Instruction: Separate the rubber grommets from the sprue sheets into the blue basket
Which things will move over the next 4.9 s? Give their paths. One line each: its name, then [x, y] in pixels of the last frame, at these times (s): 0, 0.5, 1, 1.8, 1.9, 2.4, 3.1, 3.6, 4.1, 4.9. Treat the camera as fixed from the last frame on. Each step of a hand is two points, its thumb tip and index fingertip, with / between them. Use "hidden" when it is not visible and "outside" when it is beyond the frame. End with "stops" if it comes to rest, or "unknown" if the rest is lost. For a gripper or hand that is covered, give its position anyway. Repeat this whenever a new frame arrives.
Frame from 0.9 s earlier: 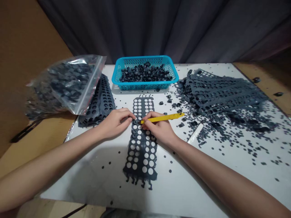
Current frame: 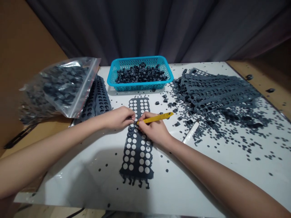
small black rubber grommet: [134, 121] [123, 114] [127, 120] [158, 95] [159, 97] [146, 84] hidden hidden hidden hidden
small black rubber grommet: hidden hidden hidden hidden hidden hidden [132, 130] [134, 130] [130, 130] [123, 130]
left hand: [133, 121]/[132, 122] [130, 113]/[130, 114] [129, 117]/[133, 119] [168, 82]/[165, 100] [163, 86]/[169, 98] [147, 73]/[156, 77] [128, 133]/[129, 130] [130, 133]/[130, 135] [118, 121]/[118, 122] [123, 126]/[129, 132]
right hand: [141, 122]/[141, 124] [141, 122]/[141, 124] [141, 123]/[141, 124] [142, 123]/[141, 124] [141, 122]/[141, 124] [142, 123]/[141, 124] [140, 129]/[140, 132] [139, 128]/[142, 132] [141, 130]/[141, 133] [140, 132]/[139, 135]

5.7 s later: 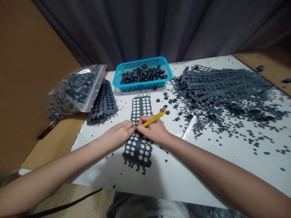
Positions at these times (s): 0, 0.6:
left hand: [132, 131]/[133, 135] [129, 120]/[128, 122]

